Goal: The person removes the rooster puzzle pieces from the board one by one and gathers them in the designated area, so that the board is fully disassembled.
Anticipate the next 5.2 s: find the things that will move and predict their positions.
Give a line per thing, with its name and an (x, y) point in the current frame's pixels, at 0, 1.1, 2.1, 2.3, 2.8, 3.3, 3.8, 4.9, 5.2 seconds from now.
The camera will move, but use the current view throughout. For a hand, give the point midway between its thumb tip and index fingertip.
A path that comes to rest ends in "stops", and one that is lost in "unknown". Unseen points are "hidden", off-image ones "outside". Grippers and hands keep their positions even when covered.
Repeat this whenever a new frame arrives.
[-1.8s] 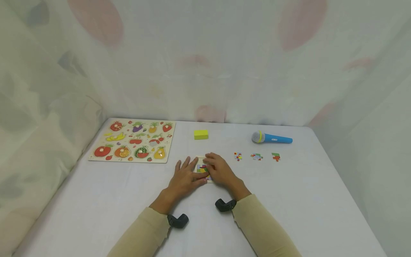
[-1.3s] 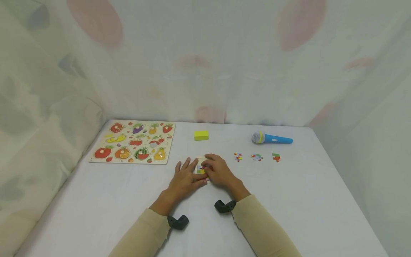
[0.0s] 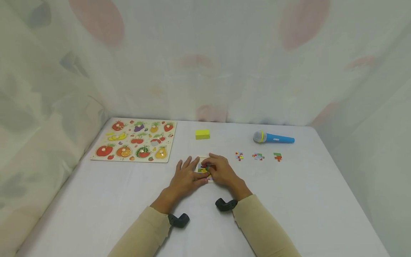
purple, yellow and green jigsaw piece: (203, 169) (203, 166) (213, 164) (218, 164) (236, 165) (243, 168) (243, 172) stops
right hand: (201, 166) (200, 162) (213, 159) (218, 159) (236, 164) (244, 166) (242, 171) (242, 161) (239, 159)

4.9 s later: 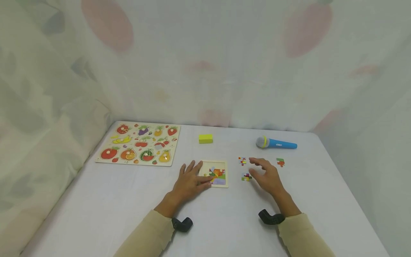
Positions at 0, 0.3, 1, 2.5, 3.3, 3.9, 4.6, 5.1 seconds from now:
right hand: (246, 165) (243, 163) (226, 160) (209, 169) stops

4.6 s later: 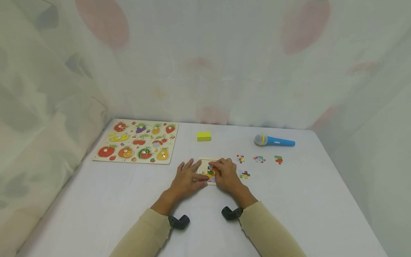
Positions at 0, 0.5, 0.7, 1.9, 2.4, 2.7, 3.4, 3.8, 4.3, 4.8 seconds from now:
green and orange jigsaw piece: (211, 170) (211, 169) (211, 169) (213, 169) (212, 168) (214, 166) (231, 162) (245, 163) (259, 168) (261, 172)
right hand: (207, 168) (207, 168) (207, 167) (211, 165) (212, 165) (215, 163) (233, 160) (248, 161) (262, 167) (264, 170)

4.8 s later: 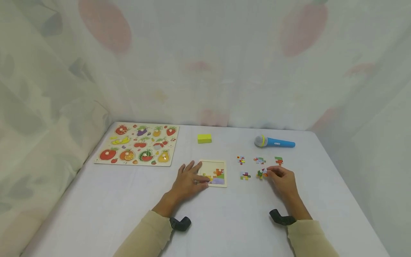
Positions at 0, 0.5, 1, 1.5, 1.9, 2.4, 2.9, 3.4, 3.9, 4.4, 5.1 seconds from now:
right hand: (264, 171) (264, 172) (265, 168) (261, 161) (254, 158) (236, 159) (222, 160) (215, 164) (213, 169) stops

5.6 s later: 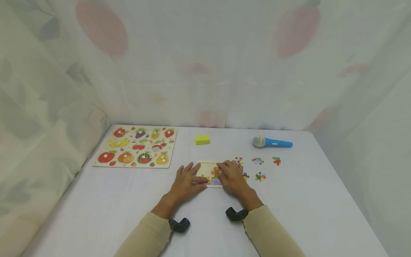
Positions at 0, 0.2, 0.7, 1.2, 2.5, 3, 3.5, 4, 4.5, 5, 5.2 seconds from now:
orange and red jigsaw piece: (216, 171) (216, 170) (222, 167) (235, 166) (276, 171) (277, 175) stops
left hand: (202, 185) (202, 185) (203, 185) (202, 185) (202, 185) (202, 185) (202, 186) (200, 176) stops
right hand: (212, 170) (213, 169) (219, 166) (233, 166) (277, 170) (279, 174) (279, 172) (267, 167) (247, 161) (221, 162) (213, 164)

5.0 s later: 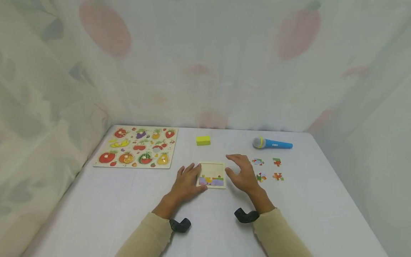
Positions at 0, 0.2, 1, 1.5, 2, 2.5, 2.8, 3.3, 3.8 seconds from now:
right hand: (222, 163) (214, 165) (202, 173) (201, 178) (201, 181) (203, 180) stops

